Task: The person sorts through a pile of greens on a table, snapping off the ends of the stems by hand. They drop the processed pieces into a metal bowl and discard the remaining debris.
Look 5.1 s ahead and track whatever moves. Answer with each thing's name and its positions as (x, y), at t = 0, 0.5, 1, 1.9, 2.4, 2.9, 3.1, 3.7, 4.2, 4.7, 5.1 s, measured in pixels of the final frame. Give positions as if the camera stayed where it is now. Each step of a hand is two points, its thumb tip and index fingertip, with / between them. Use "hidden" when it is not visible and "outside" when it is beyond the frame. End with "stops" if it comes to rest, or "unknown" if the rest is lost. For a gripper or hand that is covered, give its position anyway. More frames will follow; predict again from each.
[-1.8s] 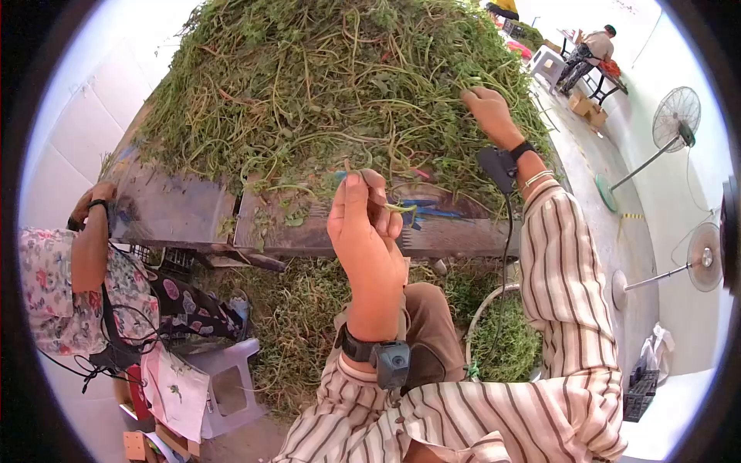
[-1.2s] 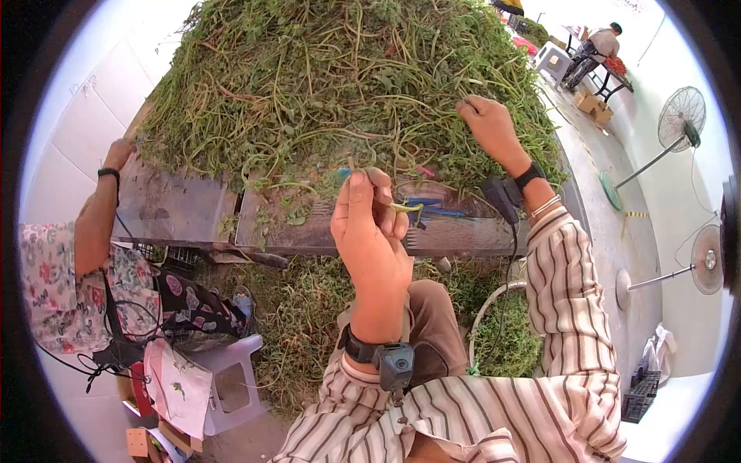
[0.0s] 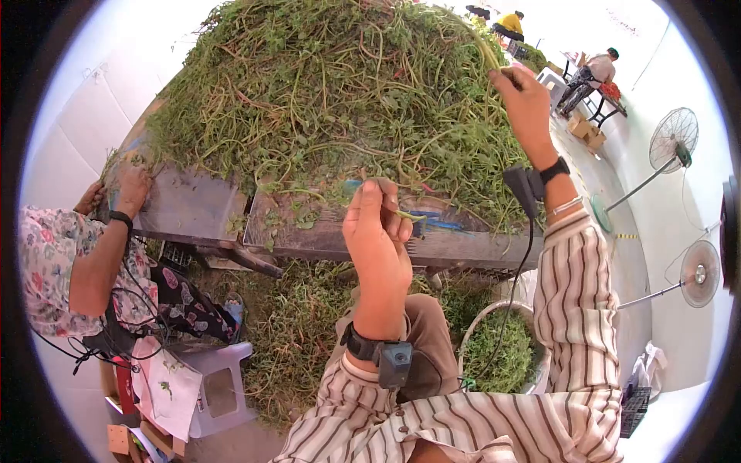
branched green stem: (484, 49) (382, 180) (374, 186) (389, 192) (401, 192) (375, 182) (380, 185) (373, 178) (358, 180) (391, 185) (383, 186)
left hand: (365, 183)/(384, 186) (398, 175)/(413, 169) (348, 184)/(372, 168) (378, 184)/(405, 182) (408, 183)/(430, 186) (349, 182)/(377, 183) (350, 187)/(374, 183) (338, 188)/(363, 186) (326, 189)/(349, 186) (367, 187)/(389, 187) (360, 188)/(379, 188)
right hand: (494, 75)/(499, 79) (448, 192)/(448, 178) (495, 175)/(494, 160) (473, 167)/(476, 156) (473, 141)/(471, 142) (513, 135)/(509, 140) (489, 176)/(481, 181) (441, 162)/(433, 159) (461, 165)/(459, 163) (472, 152)/(459, 149) (470, 155)/(474, 154)

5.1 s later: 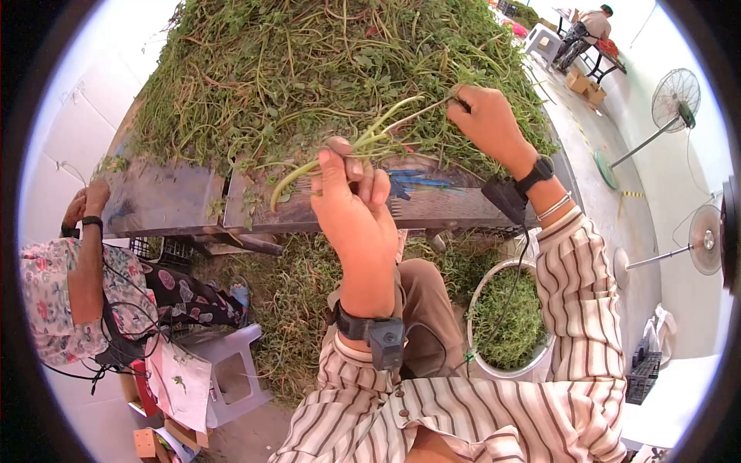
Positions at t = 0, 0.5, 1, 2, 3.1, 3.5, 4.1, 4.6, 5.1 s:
branched green stem: (353, 147) (330, 145) (330, 145) (355, 140) (548, 226) (560, 287) hidden hidden hidden
left hand: (319, 151)/(341, 148) (293, 151)/(314, 152) (294, 149)/(316, 151) (303, 143)/(327, 147) (557, 254)/(550, 254) (486, 171)/(483, 150) (433, 148)/(434, 128) (403, 144)/(407, 126) (264, 164)/(267, 153)
right hand: (453, 105)/(457, 104) (483, 89)/(473, 83) (448, 108)/(445, 103) (553, 280)/(551, 276) (533, 268)/(531, 258) (549, 296)/(544, 297) (559, 237)/(554, 241) (544, 207)/(548, 198) (541, 180)/(547, 161)

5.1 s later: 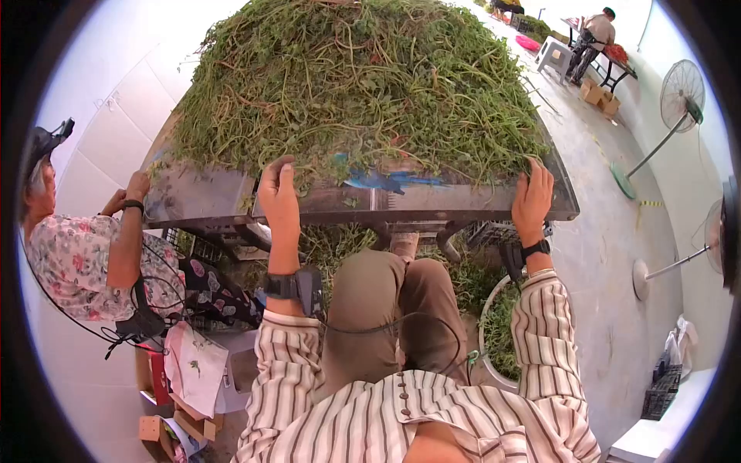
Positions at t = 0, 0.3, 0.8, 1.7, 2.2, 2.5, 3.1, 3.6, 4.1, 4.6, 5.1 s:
left hand: (286, 165)/(289, 157) (293, 175)/(286, 163) (286, 172)/(287, 156) (288, 176)/(287, 160) (289, 178)/(290, 162) (290, 174)/(294, 164) (293, 176)/(293, 165) (280, 112)/(278, 108) (313, 89)/(284, 90) (275, 97)/(274, 106) (271, 113)/(279, 114)
right hand: (525, 175)/(529, 157) (525, 175)/(527, 159) (525, 174)/(526, 160) (528, 177)/(528, 160) (529, 177)/(530, 160) (529, 177)/(530, 160) (482, 143)/(494, 110) (265, 163)/(250, 134) (351, 108)/(339, 105) (339, 111)/(329, 110) (319, 112)/(312, 109)

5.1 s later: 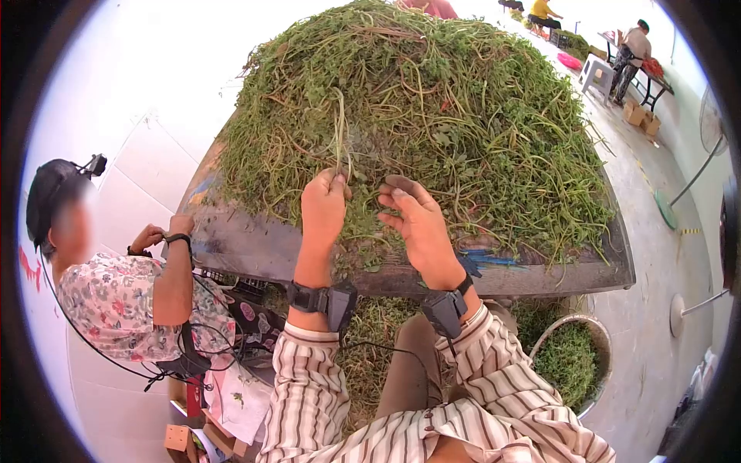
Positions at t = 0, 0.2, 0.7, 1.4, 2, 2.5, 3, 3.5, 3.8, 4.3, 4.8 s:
thick forked leafy stem: (340, 145) (387, 179) (410, 195) (385, 158) (352, 150) (427, 171) (422, 186) (387, 171) (402, 180) (412, 185) (408, 189)
left hand: (339, 177)/(347, 177) (378, 216)/(383, 207) (394, 266)/(391, 252) (364, 165)/(372, 161) (354, 167)/(349, 160) (412, 193)/(412, 178) (400, 195)/(405, 179) (374, 185)/(374, 172) (387, 195)/(386, 179) (393, 204)/(398, 188) (388, 209)/(393, 196)
right hand: (399, 189)/(389, 180) (394, 188)/(384, 180) (415, 197)/(407, 194) (419, 191)/(401, 176) (443, 185)/(452, 158) (434, 192)/(440, 176) (440, 201)/(435, 194) (427, 194)/(421, 189) (417, 203)/(412, 194) (421, 204)/(418, 200) (417, 202)/(421, 201)

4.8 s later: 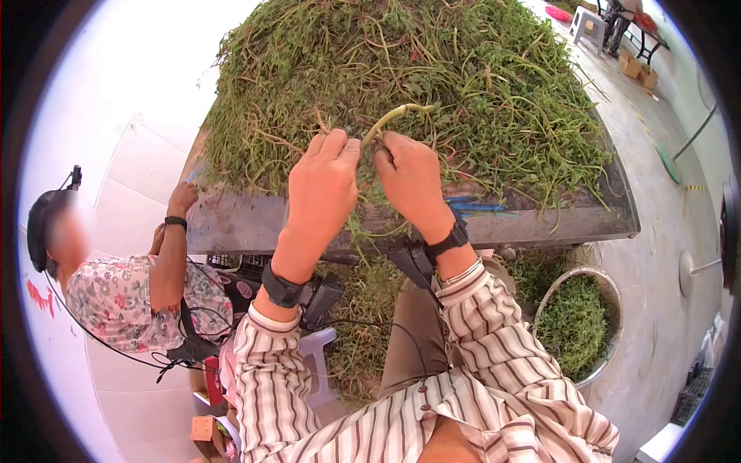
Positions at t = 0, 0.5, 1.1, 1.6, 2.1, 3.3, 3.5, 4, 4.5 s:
thick forked leafy stem: (368, 138) (356, 136) (356, 120) (350, 130) (347, 149) (259, 245) (272, 239) (295, 229) (308, 219)
left hand: (349, 160)/(352, 146) (343, 150)/(342, 134) (348, 135)/(348, 123) (341, 141)/(347, 129) (342, 166)/(335, 166) (252, 260)/(267, 265) (266, 258)/(279, 262) (297, 242)/(298, 237) (304, 234)/(302, 224)
right hand: (381, 150)/(386, 149) (381, 146)/(375, 158) (372, 152)/(372, 149) (357, 163)/(350, 160) (362, 164)/(360, 161) (430, 133)/(420, 136) (432, 132)/(420, 135) (435, 134)/(424, 138) (378, 161)/(370, 163)

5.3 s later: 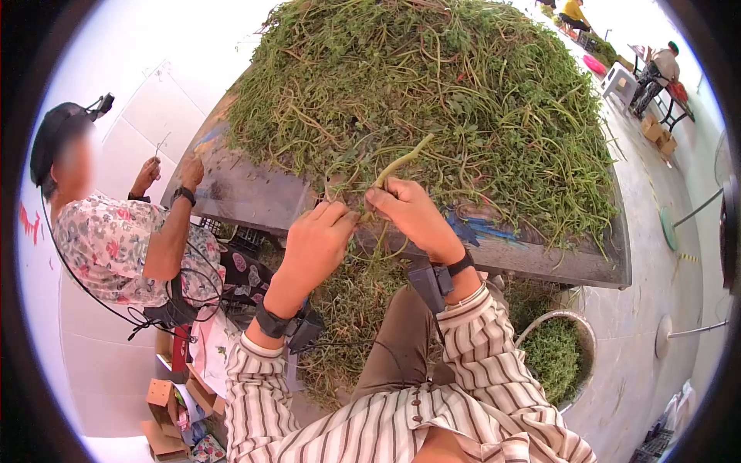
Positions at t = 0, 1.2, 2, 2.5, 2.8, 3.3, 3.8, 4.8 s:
thick forked leafy stem: (374, 191) (380, 214) (375, 207) (278, 196) (291, 193) (294, 193) (223, 187) (337, 175)
left hand: (348, 231)/(354, 216) (284, 308)/(281, 302) (360, 218)/(360, 208) (261, 168)/(275, 194) (278, 170)/(292, 196) (283, 169)/(294, 196) (203, 165)/(222, 185) (345, 168)/(349, 195)
right hand: (372, 191)/(379, 207) (451, 160)/(432, 162) (423, 163)/(407, 164) (409, 176)/(392, 180) (401, 180)/(389, 180) (402, 181)/(391, 174) (386, 200)/(375, 197) (370, 205)/(371, 195)

